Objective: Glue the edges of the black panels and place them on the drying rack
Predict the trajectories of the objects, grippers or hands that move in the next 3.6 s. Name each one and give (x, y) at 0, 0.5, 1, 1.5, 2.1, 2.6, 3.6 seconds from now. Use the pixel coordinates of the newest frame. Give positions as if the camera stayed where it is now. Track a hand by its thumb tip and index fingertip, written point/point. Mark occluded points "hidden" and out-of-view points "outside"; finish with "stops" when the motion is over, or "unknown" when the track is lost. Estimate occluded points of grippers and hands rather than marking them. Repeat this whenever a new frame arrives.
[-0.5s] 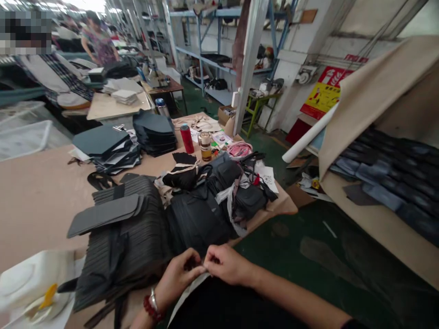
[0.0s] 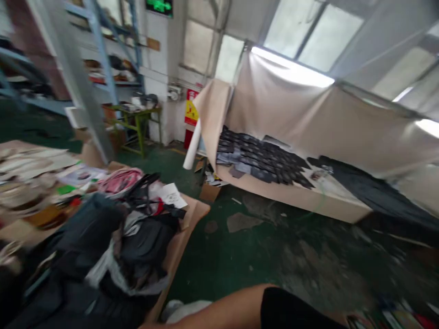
stack of black fabric panels: (65, 306) (65, 306) outside outside outside outside outside

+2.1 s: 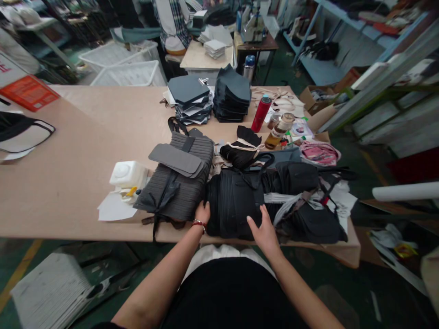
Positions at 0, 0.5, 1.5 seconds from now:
left hand: (208, 202)/(205, 200) (204, 208)/(202, 202) (218, 194)/(220, 197)
right hand: (250, 216)/(260, 206) (247, 206)/(261, 201) (243, 202)/(255, 197)

